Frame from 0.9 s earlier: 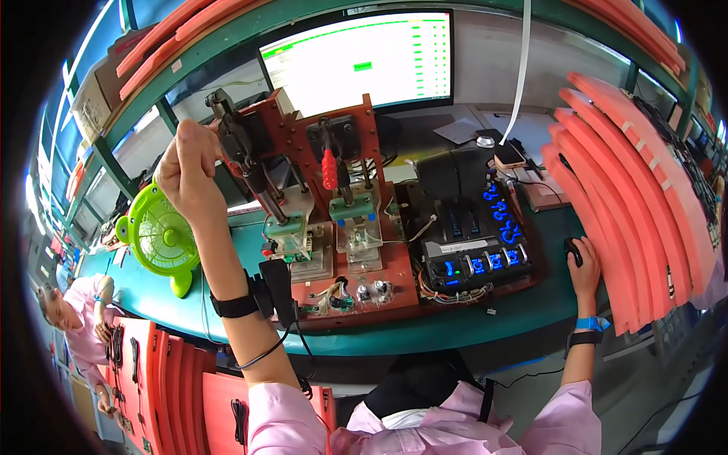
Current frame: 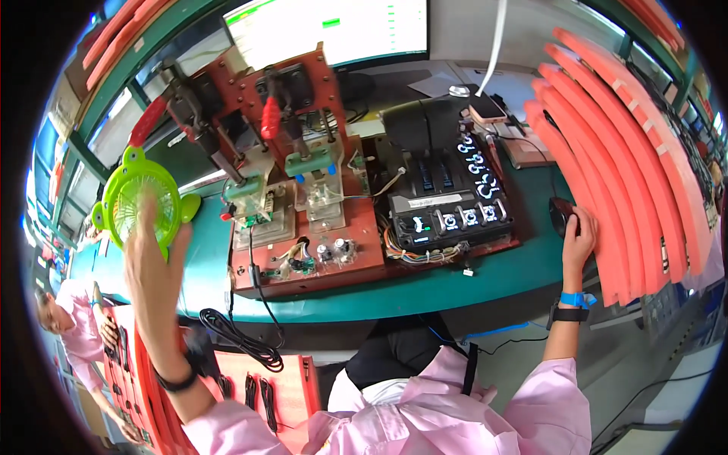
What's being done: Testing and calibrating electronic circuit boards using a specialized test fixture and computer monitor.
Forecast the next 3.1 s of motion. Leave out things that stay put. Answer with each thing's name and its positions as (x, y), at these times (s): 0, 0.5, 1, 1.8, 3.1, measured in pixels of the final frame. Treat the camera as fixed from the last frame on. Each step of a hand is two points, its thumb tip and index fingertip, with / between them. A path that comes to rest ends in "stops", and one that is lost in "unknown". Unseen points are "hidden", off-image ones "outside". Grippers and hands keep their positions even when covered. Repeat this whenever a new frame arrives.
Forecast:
green circuit board with black cable: (256, 214) (245, 214) (252, 218) (249, 219) outside
red-handled toggle clamp lever: (148, 121) (148, 121) (142, 125) (139, 68) hidden
left hand: (182, 228)/(154, 198) (233, 317)/(221, 329) (142, 140)/(125, 101) (236, 243)/(229, 213) outside
right hand: (566, 220)/(570, 212) (304, 338)/(303, 315) (298, 339)/(287, 321) (286, 341)/(257, 308) (284, 408)/(273, 408)

